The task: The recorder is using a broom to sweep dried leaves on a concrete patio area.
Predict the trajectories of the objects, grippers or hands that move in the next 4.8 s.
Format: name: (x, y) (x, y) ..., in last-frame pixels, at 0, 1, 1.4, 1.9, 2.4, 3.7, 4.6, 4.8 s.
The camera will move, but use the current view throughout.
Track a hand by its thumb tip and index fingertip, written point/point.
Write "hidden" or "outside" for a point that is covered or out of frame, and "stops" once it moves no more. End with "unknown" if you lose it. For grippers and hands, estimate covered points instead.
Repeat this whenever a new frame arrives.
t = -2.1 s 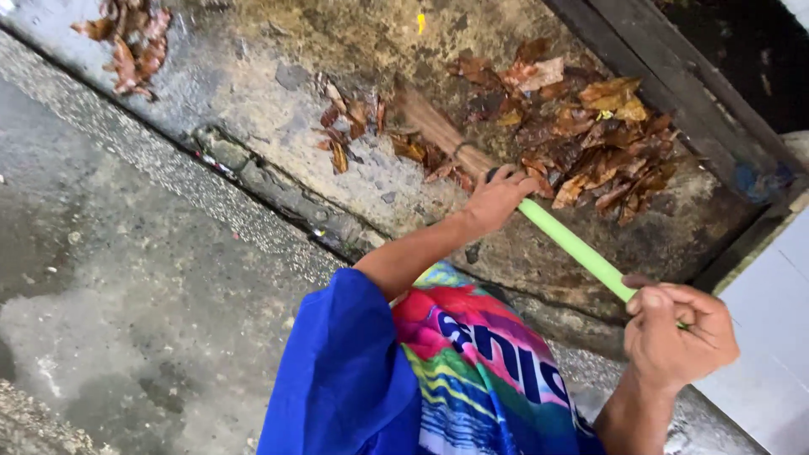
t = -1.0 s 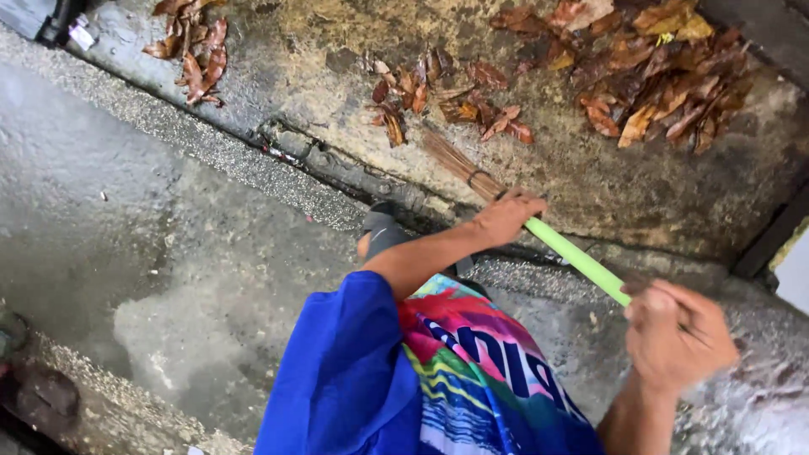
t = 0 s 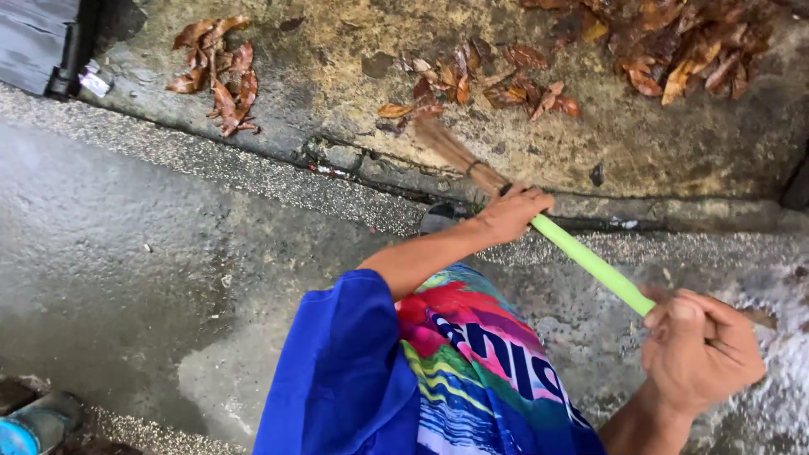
stick broom with green handle: (550, 229) (495, 225) (518, 222) (487, 211) (408, 181) (397, 197) (411, 203) (487, 228)
scattered wet brown leaves: (474, 83) (500, 92) stops
left hand: (524, 222)/(542, 210) (476, 224)/(493, 213) (501, 216)/(518, 211) (474, 203)/(488, 198) (402, 183)/(417, 170) (392, 190)/(409, 173) (402, 203)/(419, 192) (474, 231)/(489, 214)
right hand: (688, 302)/(686, 295) (589, 264)/(582, 267) (626, 283)/(621, 285) (607, 276)/(599, 276) (497, 218)/(494, 217) (458, 231)/(456, 228) (500, 234)/(496, 234) (591, 300)/(584, 300)

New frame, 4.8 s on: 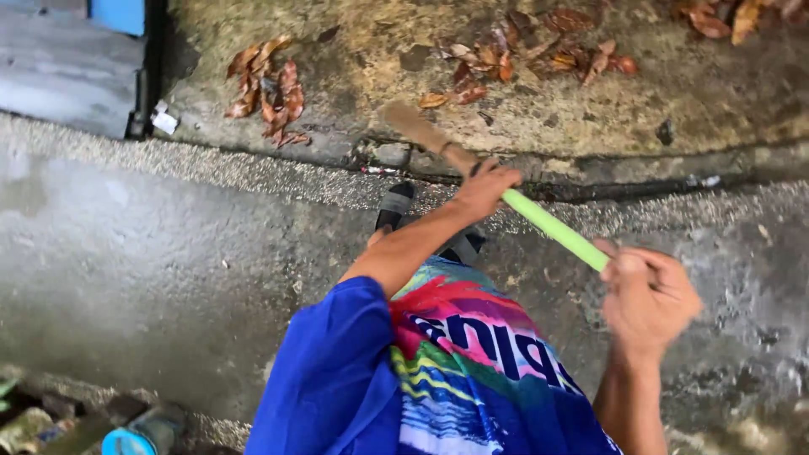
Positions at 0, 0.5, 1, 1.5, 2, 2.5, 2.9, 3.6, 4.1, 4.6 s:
stick broom with green handle: (513, 198) (512, 235) (622, 244) (575, 264) (557, 253) (598, 248) (564, 235) (601, 250) (552, 234) (631, 233)
scattered wet brown leaves: (525, 61) (555, 91) (617, 75) (591, 116) (591, 107) (587, 71) (617, 95) outside (733, 130) (742, 128)
left hand: (505, 203)/(517, 184) (495, 229)/(511, 220) (591, 227)/(611, 230) (549, 263)/(565, 251) (536, 240)/(551, 242) (569, 236)/(587, 238) (532, 233)/(554, 223) (542, 231)/(569, 223) (508, 229)/(527, 216) (582, 216)/(611, 210)
right hand: (631, 255)/(623, 257) (603, 293)/(597, 284) (755, 369)/(740, 366) (698, 350)/(694, 344) (670, 329)/(663, 327) (713, 340)/(703, 340) (666, 316)/(669, 307) (666, 326)/(680, 324) (641, 281)/(641, 284) (730, 321)/(730, 330)

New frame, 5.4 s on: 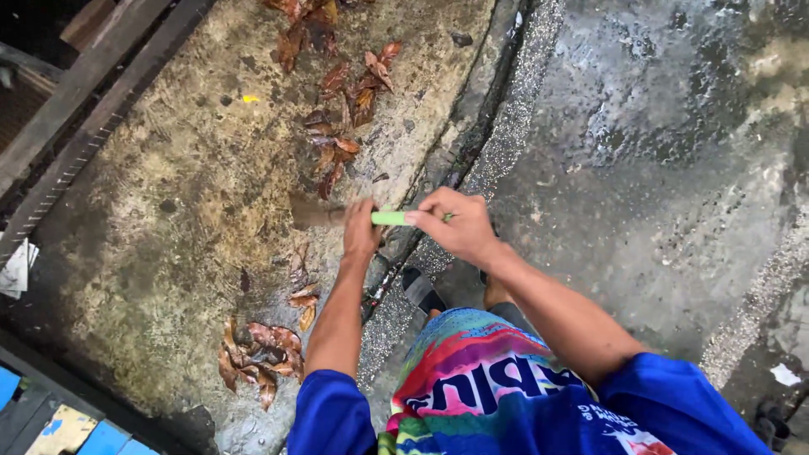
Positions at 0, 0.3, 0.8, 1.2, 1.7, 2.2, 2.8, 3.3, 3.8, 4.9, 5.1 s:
stick broom with green handle: (377, 217) (367, 247) (350, 207) (337, 235) (317, 259) (326, 266) (335, 218) (334, 211) (313, 245) (327, 236) (312, 245)
scattered wet brown leaves: (348, 116) (348, 116) (228, 152) (165, 197) (165, 197) (165, 197) (215, 188) (216, 183) (244, 163) (252, 160) (262, 142)
small pile of brown leaves: (260, 358) (260, 358) (260, 358) (260, 358) (202, 330) (179, 377) stops
left hand: (376, 223)/(375, 207) (376, 254)/(372, 234) (356, 208)/(360, 189) (351, 236)/(350, 213) (334, 261)/(330, 237) (343, 262)/(338, 244) (345, 209)/(352, 191) (350, 203)/(352, 180) (326, 244)/(337, 216) (342, 226)/(351, 207) (326, 236)/(328, 217)
right hand: (412, 216)/(423, 213) (419, 224)/(427, 226) (396, 194)/(407, 193) (394, 206)/(410, 210) (357, 236)/(366, 235) (358, 241)/(363, 234) (369, 218)/(373, 213) (371, 213)/(384, 210) (351, 225)/(361, 226) (340, 226)/(349, 220) (349, 220)/(361, 217)

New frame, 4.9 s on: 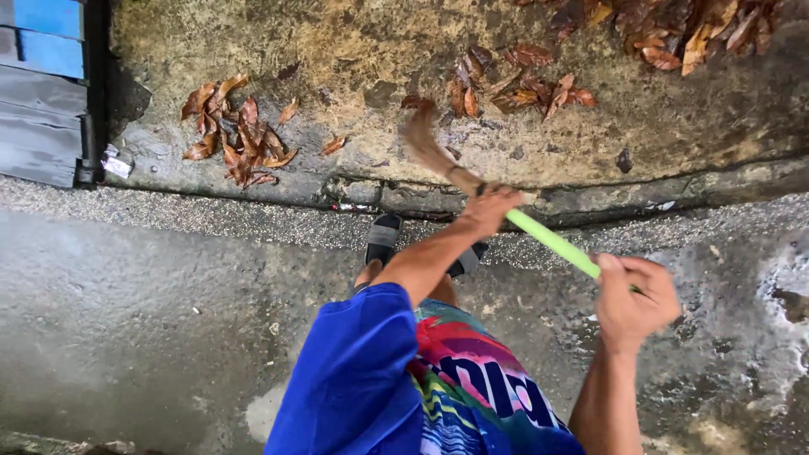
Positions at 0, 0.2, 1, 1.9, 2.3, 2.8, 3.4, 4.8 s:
stick broom with green handle: (513, 215) (503, 208) (449, 194) (563, 224) (499, 222) (579, 217) (583, 219) (478, 192)
scattered wet brown leaves: (506, 86) (526, 86) (526, 86) (526, 86) (526, 86) (532, 85) (540, 88) (483, 117)
left hand: (495, 207)/(519, 207) (489, 203)/(509, 196) (440, 188)/(459, 173) (543, 213)/(562, 212) (481, 219)/(505, 214) (554, 206)/(577, 204) (560, 209)/(583, 207) (457, 195)/(481, 174)
right hand: (606, 256)/(614, 261) (616, 262)/(622, 269) (553, 234)/(559, 241) (681, 315)/(685, 323) (600, 272)/(608, 275) (666, 296)/(672, 308) (706, 307)/(713, 313) (583, 229)/(587, 238)

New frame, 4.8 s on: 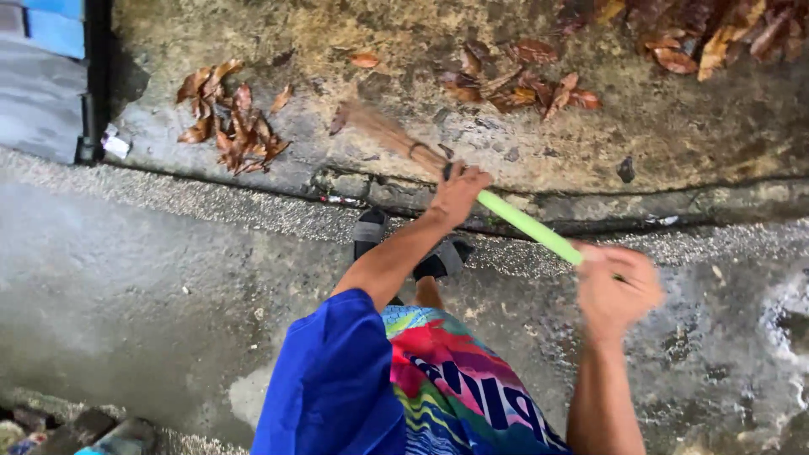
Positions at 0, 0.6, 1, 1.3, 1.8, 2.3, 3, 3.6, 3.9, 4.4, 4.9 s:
stick broom with green handle: (484, 198) (442, 213) (480, 202) (423, 192) (396, 206) (489, 240) (579, 254) (570, 262) (481, 230) (450, 224) (385, 216)
scattered wet brown leaves: (516, 82) (516, 82) (516, 82) (516, 82) (516, 82) (516, 82) (523, 113) (526, 110) (530, 100) stops
small pile of brown leaves: (231, 116) (231, 116) (231, 116) (231, 116) (231, 116) (231, 116) (231, 116) (231, 116) (231, 116) (231, 116) (193, 162)
left hand: (461, 199)/(487, 179) (430, 208)/(446, 195) (472, 193)/(494, 179) (416, 187)/(440, 171) (403, 191)/(415, 179) (474, 233)/(492, 218) (559, 232)/(587, 224) (553, 242)/(578, 234) (471, 217)/(490, 210) (437, 212)/(468, 205) (389, 217)/(402, 196)
right hand: (594, 246)/(598, 255) (535, 244)/(543, 244) (549, 271)/(563, 267) (486, 238)/(488, 226) (456, 249)/(456, 239) (589, 324)/(595, 317) (661, 366)/(669, 368) (708, 388)/(709, 383) (565, 291)/(565, 284) (527, 291)/(532, 292) (467, 262)/(465, 254)

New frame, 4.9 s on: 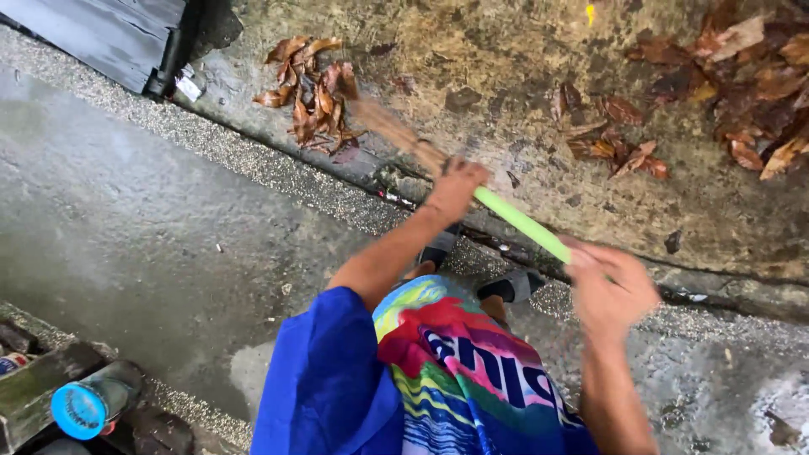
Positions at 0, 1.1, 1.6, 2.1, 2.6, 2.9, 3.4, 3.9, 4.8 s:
stick broom with green handle: (480, 193) (665, 304) (577, 274) (598, 289) (725, 332) (650, 320) (618, 289) (615, 292) (582, 281)
scattered wet brown leaves: (607, 130) (607, 130) (607, 130) (607, 130) (613, 127) (588, 132) (568, 125) (555, 117) (559, 97)
small pile of brown leaves: (310, 95) (450, 134) stops
left hand: (467, 197)/(487, 179) (630, 282)/(660, 286) (545, 256)/(562, 256) (560, 272)/(583, 271) (680, 294)/(715, 306) (612, 298)/(642, 302) (595, 270)/(619, 273) (586, 273)/(604, 277) (560, 266)/(577, 264)
right hand: (580, 252)/(580, 244) (800, 440)/(804, 445) (681, 359)/(681, 359) (711, 378)/(715, 379) outside outside (747, 406)/(749, 406) (719, 387)/(719, 389) (696, 374)/(697, 372)

